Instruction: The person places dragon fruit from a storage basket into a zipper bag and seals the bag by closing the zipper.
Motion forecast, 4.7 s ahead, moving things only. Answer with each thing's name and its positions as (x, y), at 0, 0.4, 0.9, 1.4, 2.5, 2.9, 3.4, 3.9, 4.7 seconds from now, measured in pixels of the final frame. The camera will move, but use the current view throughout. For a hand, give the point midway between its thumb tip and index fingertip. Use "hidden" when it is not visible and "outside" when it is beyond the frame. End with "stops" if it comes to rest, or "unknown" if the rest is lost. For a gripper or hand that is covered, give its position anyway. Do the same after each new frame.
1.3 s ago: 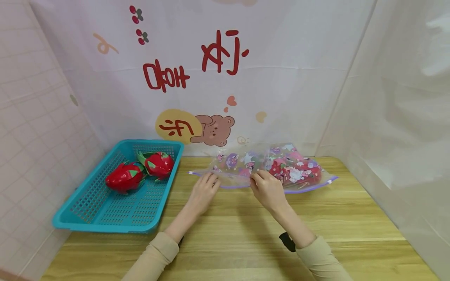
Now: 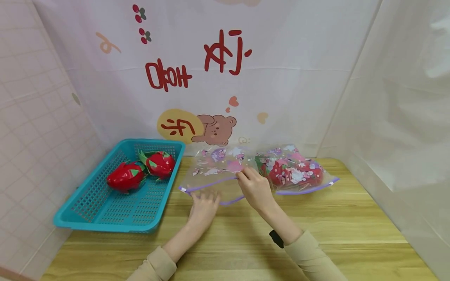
left hand: (216, 199) (215, 206) (222, 206) (220, 201) (220, 204) (222, 205) (224, 209) (221, 209) (220, 212)
right hand: (239, 178) (241, 174) (244, 168) (244, 180) (242, 167) (239, 170) stops

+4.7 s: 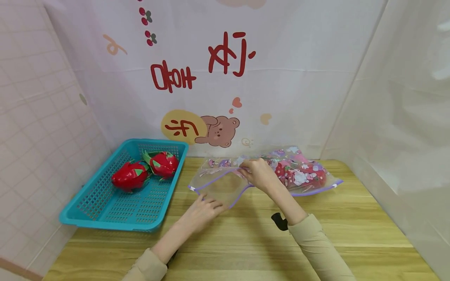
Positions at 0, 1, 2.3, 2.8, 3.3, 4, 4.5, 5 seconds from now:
red dragon fruit: (130, 176) (133, 177) (129, 170) (122, 162) (139, 164) (185, 191) (205, 208) (203, 205)
left hand: (222, 212) (148, 164) (135, 170) (127, 163) (145, 168) (190, 199) (211, 218) (212, 213)

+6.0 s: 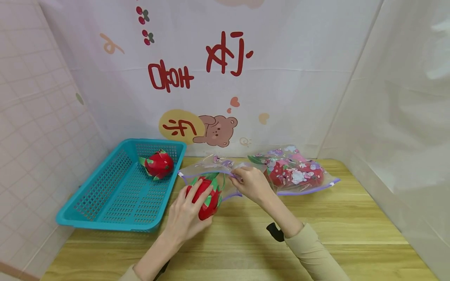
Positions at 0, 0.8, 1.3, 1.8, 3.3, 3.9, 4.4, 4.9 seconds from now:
red dragon fruit: (204, 197) (207, 199) (203, 191) (200, 192) (211, 200) (212, 199) (213, 195) (213, 193)
left hand: (212, 204) (215, 205) (208, 190) (203, 185) (216, 211) (215, 209) (218, 201) (219, 198)
right hand: (231, 177) (225, 179) (229, 187) (227, 186) (235, 174) (231, 180) (232, 183) (236, 189)

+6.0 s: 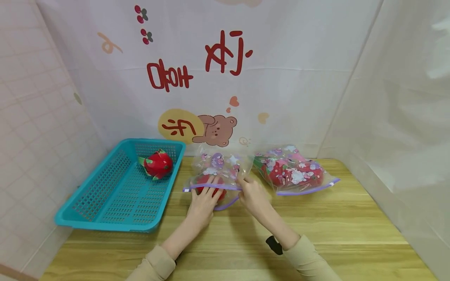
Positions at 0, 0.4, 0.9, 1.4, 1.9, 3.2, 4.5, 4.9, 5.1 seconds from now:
clear printed zipper bag with purple seal: (220, 173) (219, 173) (216, 173) (217, 172) (218, 172) (222, 171) (220, 170) (213, 172) (210, 175)
left hand: (218, 194) (216, 194) (220, 200) (222, 199) (222, 199) (222, 190) (224, 186) (223, 193) (222, 196)
right hand: (240, 189) (238, 186) (227, 178) (228, 177) (228, 174) (232, 176) (237, 178) stops

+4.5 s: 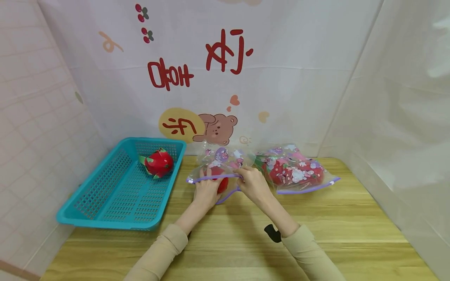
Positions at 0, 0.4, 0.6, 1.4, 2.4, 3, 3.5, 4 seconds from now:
clear printed zipper bag with purple seal: (220, 169) (213, 171) (210, 173) stops
red dragon fruit: (214, 180) (214, 187) (214, 189) (210, 186) (203, 179) stops
left hand: (224, 185) (224, 192) (222, 195) (218, 192) (212, 188) (203, 192) (206, 186) (206, 187)

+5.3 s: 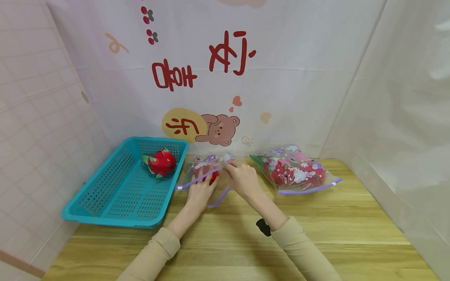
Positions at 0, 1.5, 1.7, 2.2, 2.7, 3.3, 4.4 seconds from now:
left hand: (213, 185) (209, 183) (209, 181) (208, 183) (211, 191) (190, 172) (169, 167)
right hand: (224, 170) (229, 165) (229, 165) (237, 171) (233, 169) stops

